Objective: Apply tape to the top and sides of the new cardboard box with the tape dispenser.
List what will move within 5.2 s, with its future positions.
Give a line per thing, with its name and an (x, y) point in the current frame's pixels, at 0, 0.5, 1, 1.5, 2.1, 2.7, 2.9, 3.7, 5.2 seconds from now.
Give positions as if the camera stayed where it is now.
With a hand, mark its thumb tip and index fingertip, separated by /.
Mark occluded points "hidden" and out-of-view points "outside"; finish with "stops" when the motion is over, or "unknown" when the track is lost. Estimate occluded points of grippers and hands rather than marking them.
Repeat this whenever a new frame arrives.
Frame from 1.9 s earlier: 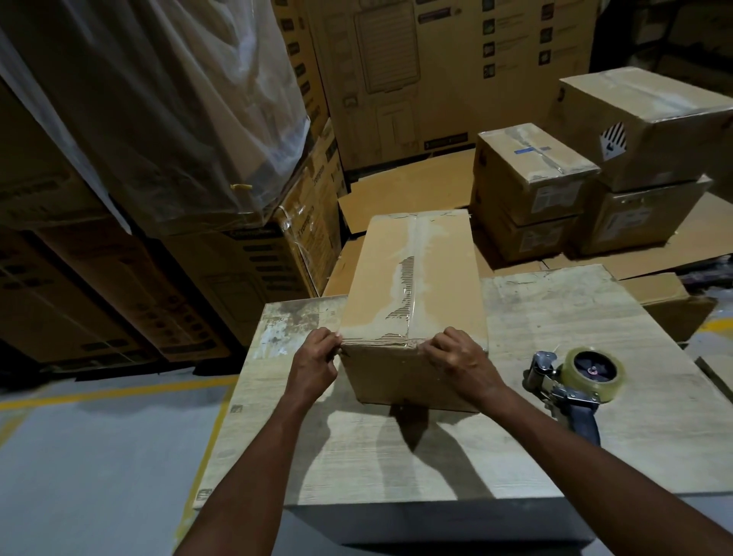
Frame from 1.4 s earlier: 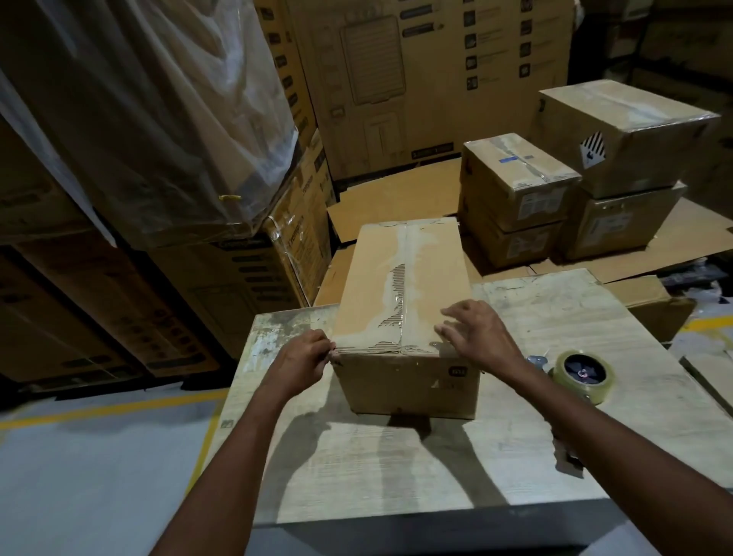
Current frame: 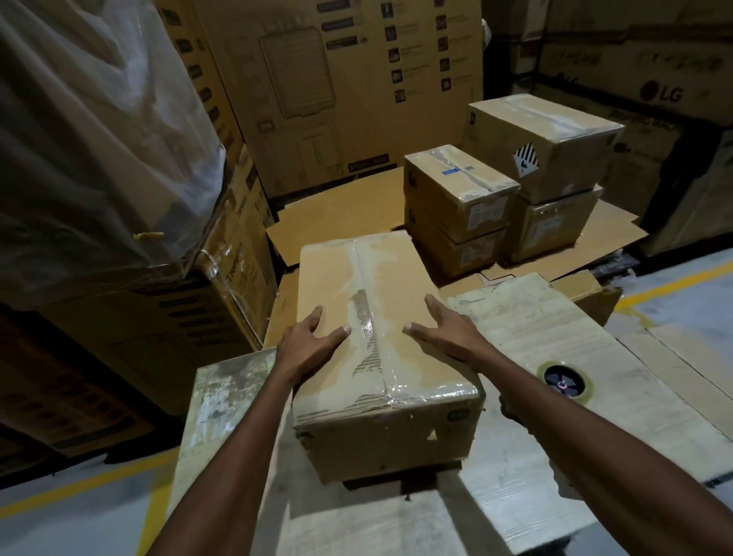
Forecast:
taped cardboard box with torn top patch: (378, 355) (498, 294) (637, 252) (579, 203) (566, 128) (587, 67) (574, 66) (549, 99) (573, 83)
left hand: (349, 325)/(317, 306) (492, 262)/(426, 234) (682, 210)/(583, 186) (631, 149)/(549, 139) (626, 66)/(565, 62) (635, 11)/(592, 7) (613, 14)/(577, 9) (592, 33)/(546, 40) (642, 43)/(630, 43)
right hand: (406, 324)/(428, 293) (561, 252)/(563, 220) outside/(728, 162) (671, 134)/(651, 116) (666, 56)/(639, 46) outside (649, 6)/(636, 1) (615, 31)/(602, 33) (693, 28)/(685, 31)

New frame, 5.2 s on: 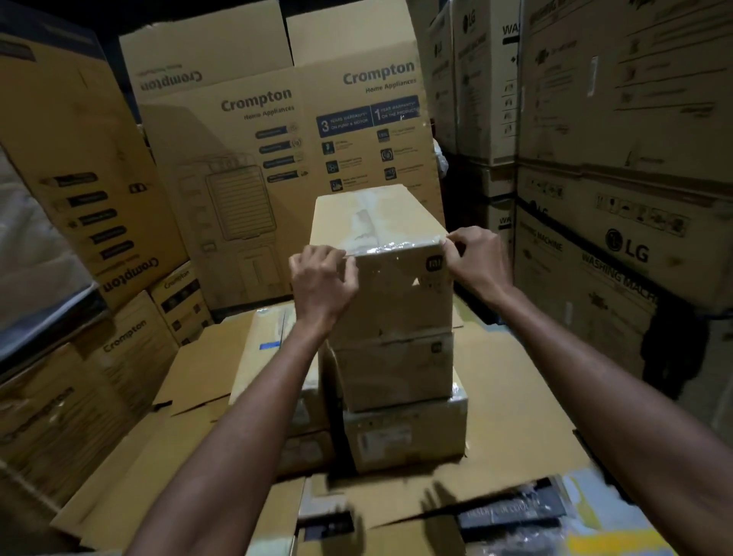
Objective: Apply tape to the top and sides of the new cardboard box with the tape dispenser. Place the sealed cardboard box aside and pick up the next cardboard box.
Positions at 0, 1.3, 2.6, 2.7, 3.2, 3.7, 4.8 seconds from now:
left hand: (349, 262)/(342, 257) outside outside outside outside outside outside
right hand: (444, 240)/(450, 236) outside outside outside outside outside outside

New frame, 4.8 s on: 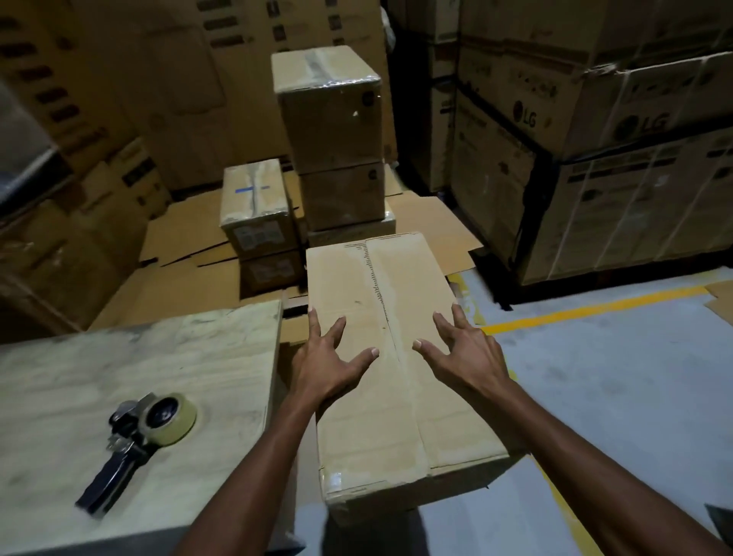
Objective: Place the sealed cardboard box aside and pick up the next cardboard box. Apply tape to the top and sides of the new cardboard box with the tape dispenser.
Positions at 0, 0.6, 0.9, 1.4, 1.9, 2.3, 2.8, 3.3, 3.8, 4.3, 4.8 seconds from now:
cardboard box with loose top flaps: (399, 373) (245, 361) (166, 342) (8, 386) outside outside outside outside outside stops
handheld tape dispenser: (143, 438) (143, 438) (143, 438) (143, 438) (143, 438) (143, 438) (143, 438) (143, 438) (142, 434) (194, 424) (185, 421)
left hand: (378, 347)/(342, 313) (207, 339)/(186, 304) (123, 316)/(113, 281) outside outside outside outside outside outside outside outside
right hand: (415, 339)/(435, 311) (249, 327)/(285, 294) (167, 310)/(211, 280) outside/(54, 313) outside outside outside outside (49, 420)/(54, 424) (130, 446)/(130, 471) (126, 435)/(95, 446)

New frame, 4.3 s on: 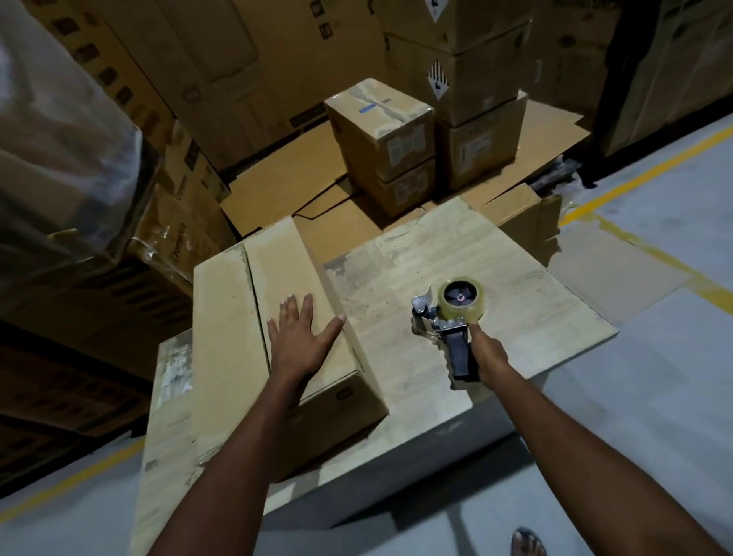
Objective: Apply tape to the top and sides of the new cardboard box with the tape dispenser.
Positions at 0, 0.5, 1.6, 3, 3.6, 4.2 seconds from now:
cardboard box with loose top flaps: (275, 350) (275, 350) (280, 357) (338, 333) (350, 328) (359, 325)
handheld tape dispenser: (450, 321) (447, 317) (372, 277) (391, 224) (369, 212) (324, 225)
left hand: (340, 316)/(308, 293) (340, 315)/(309, 292) (250, 354)/(250, 327) (315, 333)/(307, 322) (309, 316)/(294, 307) (240, 295)/(221, 295)
right hand: (467, 321)/(463, 351) (455, 315)/(433, 333) (362, 289)/(351, 325) (400, 230)/(398, 275) (374, 211)/(376, 253) (316, 221)/(318, 261)

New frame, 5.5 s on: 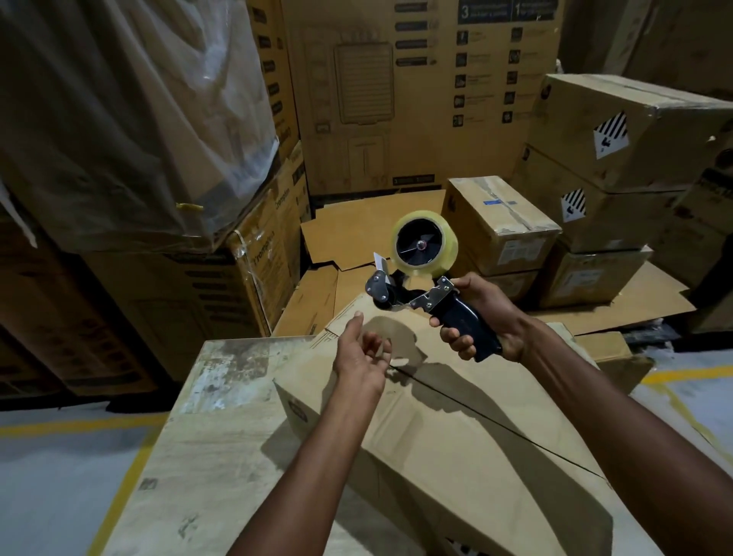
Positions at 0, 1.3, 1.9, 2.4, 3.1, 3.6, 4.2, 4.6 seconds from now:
handheld tape dispenser: (426, 284) (434, 278) (405, 310) (383, 330) (380, 331) (377, 334) (374, 337) (375, 340)
left hand: (370, 314)/(369, 326) (387, 328)/(384, 324) (333, 330)/(330, 311) (321, 319)/(309, 296) (322, 326)/(314, 302) (319, 326)/(327, 316) (324, 337)/(335, 320) (325, 345)/(335, 325)
right hand: (447, 284)/(434, 325) (459, 277)/(444, 324) (433, 311)/(429, 353) (407, 333)/(407, 373) (403, 334)/(404, 373) (403, 336)/(402, 376) (397, 339)/(397, 383) (393, 339)/(396, 382)

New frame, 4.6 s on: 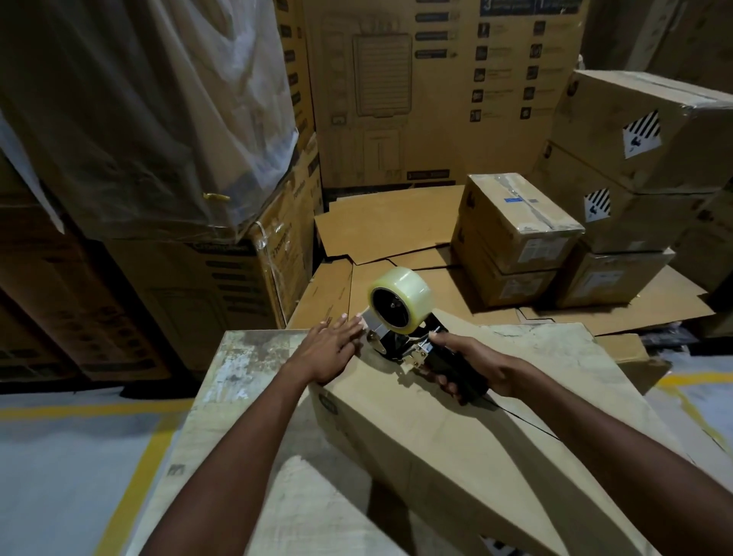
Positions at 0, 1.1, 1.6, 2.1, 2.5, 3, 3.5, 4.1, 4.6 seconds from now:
cardboard box with loose top flaps: (464, 424) (477, 424) (465, 430) (459, 431) (458, 433) (469, 433) (435, 403) stops
handheld tape dispenser: (409, 336) (459, 361) (500, 381) (522, 392) (568, 412) (590, 425) (529, 383) (590, 412) (597, 416)
left hand: (354, 339)/(363, 319) (379, 351)/(378, 329) (379, 350)/(379, 330) (424, 372)/(425, 347) (421, 371)/(424, 348) (469, 406)/(466, 375) (428, 372)/(429, 349) (431, 371)/(427, 349) (469, 390)/(465, 363)
right hand: (429, 335)/(429, 378) (483, 365)/(479, 407) (528, 379)/(537, 427) (550, 393)/(553, 440) (600, 412)/(602, 463) (625, 427)/(624, 480) (555, 386)/(554, 431) (627, 418)/(625, 468) (634, 422)/(626, 472)

